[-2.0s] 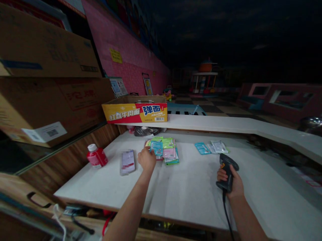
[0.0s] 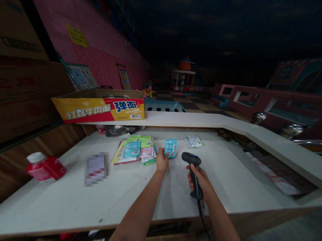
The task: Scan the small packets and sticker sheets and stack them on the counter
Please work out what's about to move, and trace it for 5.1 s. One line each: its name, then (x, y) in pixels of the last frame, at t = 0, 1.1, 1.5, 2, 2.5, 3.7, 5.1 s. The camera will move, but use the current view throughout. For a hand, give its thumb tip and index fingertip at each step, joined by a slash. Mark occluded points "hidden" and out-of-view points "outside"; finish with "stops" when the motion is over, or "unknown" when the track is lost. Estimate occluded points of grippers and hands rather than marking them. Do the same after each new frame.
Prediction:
black barcode scanner: (194, 173) (199, 160) (199, 161) (200, 162) (199, 160) (206, 161) (199, 176)
blue packet: (171, 149) (173, 150) (157, 143) (132, 144) stops
white packet: (194, 141) (194, 141) (194, 141) (194, 141) (194, 141) (187, 140) (174, 153)
left hand: (167, 153)/(166, 152) (169, 155)/(170, 154) (150, 148)/(150, 148) (125, 144)/(124, 145) (153, 138)/(153, 135) (188, 147)/(192, 143) (172, 152)/(170, 149)
right hand: (191, 164)/(188, 168) (198, 156)/(195, 157) (198, 156)/(195, 157) (200, 157)/(197, 157) (200, 153)/(196, 154) (211, 154)/(203, 156) (192, 178)/(195, 178)

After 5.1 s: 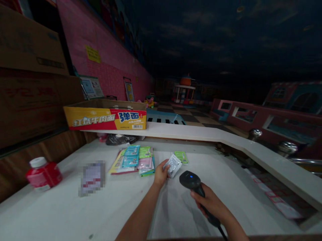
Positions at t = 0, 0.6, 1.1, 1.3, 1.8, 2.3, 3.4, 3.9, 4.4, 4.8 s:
black barcode scanner: (196, 191) (197, 187) (197, 179) (197, 182) (197, 180) (197, 179) (196, 178) (192, 189) (193, 180) (196, 176)
white packet: (173, 165) (172, 166) (171, 164) (166, 163) (145, 159) hidden (145, 160) stops
green packet: (181, 157) (181, 157) (181, 157) (181, 157) (181, 157) (181, 157) (171, 161) stops
left hand: (170, 165)/(169, 161) (170, 165)/(169, 163) (170, 167)/(167, 166) (164, 164)/(161, 163) (141, 158)/(138, 157) (156, 157)/(157, 152) (169, 165)/(168, 163) (168, 165)/(168, 163) (169, 164)/(167, 163) (171, 168)/(168, 162)
right hand: (190, 192)/(193, 193) (191, 179)/(192, 184) (197, 173)/(194, 175) (197, 174)/(194, 175) (198, 174)/(195, 175) (198, 172)/(195, 174) (196, 170)/(193, 173) (187, 180)/(187, 186) (190, 171)/(188, 177) (196, 170)/(193, 173)

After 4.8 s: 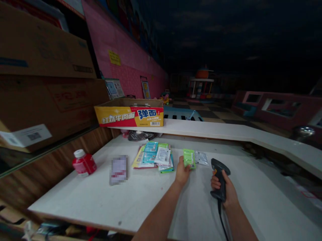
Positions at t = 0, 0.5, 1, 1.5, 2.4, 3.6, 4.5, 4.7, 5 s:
black barcode scanner: (220, 178) (220, 179) (221, 178) (220, 176) (221, 175) (219, 188) (223, 180) (222, 182) (222, 183)
green packet: (189, 159) (166, 143) (161, 147) stops
white packet: (199, 157) (199, 157) (199, 157) (199, 157) (201, 156) (193, 165) (192, 167) (192, 171) (176, 160)
left hand: (191, 166)/(187, 160) (162, 146)/(162, 146) (155, 148)/(153, 146) (188, 150)/(189, 148) (198, 165)/(192, 157) (186, 165)/(186, 164) (189, 168)/(187, 168) (191, 173)/(187, 172) (176, 164)/(171, 164)
right hand: (221, 172)/(216, 173) (221, 171)/(217, 173) (221, 171)/(217, 173) (222, 168)/(216, 169) (223, 167)/(218, 169) (213, 179)/(212, 182) (225, 173)/(220, 174) (223, 176)/(219, 176) (223, 179)/(220, 177)

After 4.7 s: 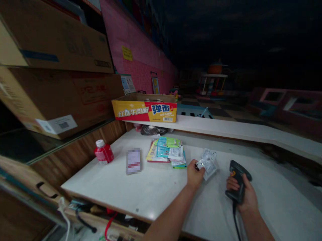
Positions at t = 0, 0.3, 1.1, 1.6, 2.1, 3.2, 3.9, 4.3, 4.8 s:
black barcode scanner: (238, 181) (239, 182) (238, 180) (237, 177) (236, 174) (234, 197) (233, 177) (235, 179) (235, 180)
white packet: (207, 167) (191, 154) (163, 147) stops
white packet: (210, 156) (210, 156) (210, 156) (210, 156) (208, 152) (203, 159) (203, 160) (205, 162) (174, 145)
left hand: (204, 169)/(200, 167) (190, 158)/(184, 158) (157, 149)/(156, 146) (181, 148)/(182, 143) (210, 155)/(203, 151) (198, 160)/(197, 153) (198, 160)/(197, 156) (200, 162)/(199, 162) (171, 146)/(169, 148)
right hand: (240, 175)/(235, 174) (240, 178)/(235, 175) (239, 175)/(234, 174) (240, 171)/(234, 171) (240, 167)/(233, 168) (226, 194)/(229, 201) (235, 168)/(228, 171) (237, 172)/(231, 172) (237, 172)/(231, 172)

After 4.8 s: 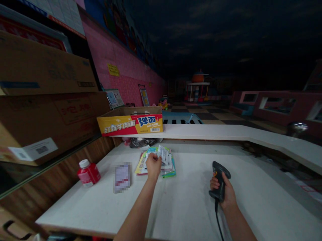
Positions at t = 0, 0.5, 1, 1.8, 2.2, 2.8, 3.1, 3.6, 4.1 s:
black barcode scanner: (220, 180) (219, 180) (219, 179) (220, 179) (219, 178) (219, 195) (223, 202) (222, 176) (227, 176)
white packet: (163, 155) (161, 159) (162, 158) (165, 157) (181, 160) (191, 172) (191, 172) (192, 168) (200, 165)
left hand: (159, 157)/(157, 159) (156, 162)/(154, 159) (162, 161)/(155, 159) (161, 161)/(156, 155) (180, 163)/(177, 157) (185, 170)/(185, 167) (186, 170)/(185, 167) (190, 174)/(188, 164) (202, 177)/(202, 170)
right hand: (220, 173)/(216, 173) (219, 173)/(217, 174) (220, 173)/(216, 174) (221, 172)/(217, 174) (220, 170)/(216, 173) (214, 191)/(213, 196) (216, 197)/(217, 204) (222, 165)/(218, 171) (229, 168)/(223, 171)

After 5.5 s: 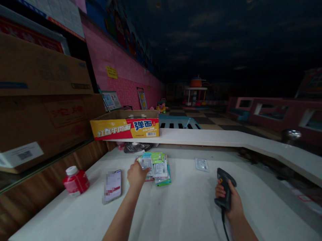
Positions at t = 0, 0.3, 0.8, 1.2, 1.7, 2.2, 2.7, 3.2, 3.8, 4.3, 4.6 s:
black barcode scanner: (225, 187) (225, 186) (218, 186) (221, 191) (223, 185) (225, 185) stops
green packet: (157, 157) (157, 157) (157, 157) (157, 157) (157, 157) (157, 157) (157, 157) (157, 157) (157, 157) (161, 153) (180, 161)
white packet: (145, 166) (173, 166) (189, 183) (191, 181) (186, 176) (189, 171) (191, 160) (197, 161) stops
left hand: (147, 167)/(140, 164) (169, 166)/(168, 167) (186, 178)/(187, 178) (186, 177)/(187, 178) (184, 176)/(183, 170) (194, 184)/(195, 179) (200, 174)/(200, 166) (203, 172)/(200, 164) (162, 158)/(153, 154) (160, 153)/(157, 152) (176, 164)/(175, 163)
right hand: (226, 180)/(222, 181) (227, 178)/(222, 180) (216, 176)/(212, 182) (215, 187)/(216, 192) (220, 174)/(217, 181) (227, 176)/(220, 178) (228, 174)/(221, 177) (228, 176)/(222, 178) stops

